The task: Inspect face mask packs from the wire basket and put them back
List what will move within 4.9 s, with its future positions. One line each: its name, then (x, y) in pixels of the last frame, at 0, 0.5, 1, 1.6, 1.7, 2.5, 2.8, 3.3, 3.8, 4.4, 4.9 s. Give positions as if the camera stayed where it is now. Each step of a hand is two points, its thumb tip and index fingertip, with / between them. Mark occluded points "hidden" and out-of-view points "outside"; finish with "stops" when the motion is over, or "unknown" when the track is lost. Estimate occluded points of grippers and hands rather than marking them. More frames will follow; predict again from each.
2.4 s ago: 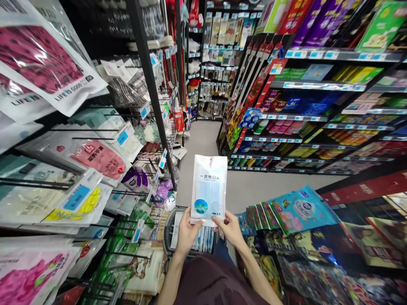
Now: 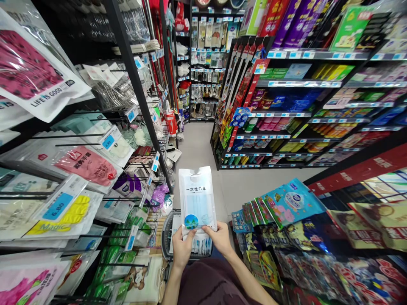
white and blue face mask pack: (197, 201) (196, 201) (196, 202) (202, 202) (204, 200) (194, 214) (197, 214) (198, 215) (199, 213) (192, 211) (201, 205)
left hand: (194, 228)/(193, 226) (193, 229)/(192, 225) (194, 229)/(194, 226) (194, 230)/(187, 219) (193, 229)/(184, 217) (194, 234)/(193, 222) (203, 241)/(197, 225) (204, 245)/(196, 226) (205, 244)/(195, 226) (200, 239)/(191, 224) (195, 236)/(187, 221)
right hand: (202, 226)/(204, 230) (202, 226)/(204, 231) (203, 226)/(205, 233) (206, 224)/(206, 228) (207, 223)/(206, 226) (212, 226)/(212, 220) (213, 224)/(213, 231) (214, 223)/(214, 231) (214, 224)/(214, 231) (203, 235)/(206, 221) (209, 230)/(214, 215)

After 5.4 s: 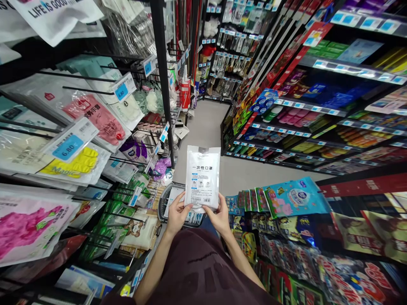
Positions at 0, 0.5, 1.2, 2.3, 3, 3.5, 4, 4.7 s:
white and blue face mask pack: (202, 179) (201, 179) (201, 179) (200, 179) (196, 192) (210, 190) (203, 192) (183, 208)
left hand: (192, 204)/(186, 192) (191, 204)/(185, 191) (190, 204)/(184, 190) (190, 203)/(186, 191) (198, 212)/(195, 195) (205, 216)/(208, 212) unknown
right hand: (204, 206)/(213, 192) (203, 205)/(212, 192) (203, 206)/(218, 188) (203, 205)/(204, 197) (202, 205)/(198, 208) (216, 196)/(213, 198) (213, 198)/(210, 207) (197, 215)/(191, 212)

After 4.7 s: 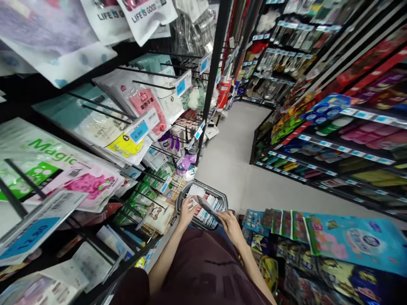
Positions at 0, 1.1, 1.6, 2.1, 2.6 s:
white and blue face mask pack: (206, 206) (204, 215) (171, 201) (166, 191) (164, 192)
left hand: (198, 205)/(194, 197) (202, 213)/(203, 212) (165, 196)/(165, 196) (159, 192)/(157, 187) (156, 186)/(156, 186)
right hand: (219, 217)/(213, 212) (214, 216)/(213, 220) (213, 221)/(212, 223) stops

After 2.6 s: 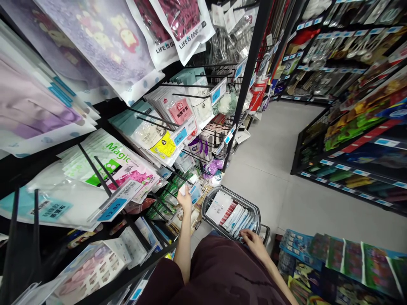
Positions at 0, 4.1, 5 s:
white and blue face mask pack: (193, 192) (194, 170) hidden
left hand: (186, 186)/(186, 186) (240, 248)/(236, 251) unknown
right hand: (241, 231)/(240, 235) (261, 222)/(257, 218) unknown

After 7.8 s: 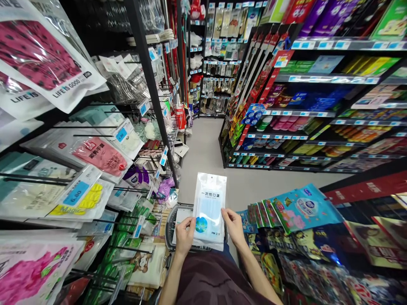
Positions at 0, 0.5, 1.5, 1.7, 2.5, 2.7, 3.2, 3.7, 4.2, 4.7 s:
white and blue face mask pack: (209, 211) (206, 221) (206, 224) (205, 225) (206, 225) (206, 225) (211, 219) (212, 219) (203, 222) (211, 229)
left hand: (194, 220)/(196, 227) (191, 217)/(190, 225) (191, 219)/(190, 228) (190, 219)/(189, 228) (190, 219)/(189, 228) (191, 219)/(189, 228) (199, 222)/(197, 213) (214, 237)/(205, 212) (196, 223)/(200, 215) (194, 219)/(200, 227)
right hand: (222, 210)/(221, 218) (218, 215)/(219, 224) (217, 214)/(221, 226) (216, 216)/(221, 227) (217, 215)/(222, 227) (218, 215)/(223, 227) (222, 212)/(226, 224) (220, 215)/(221, 226) (217, 216)/(217, 211) (221, 216)/(226, 227)

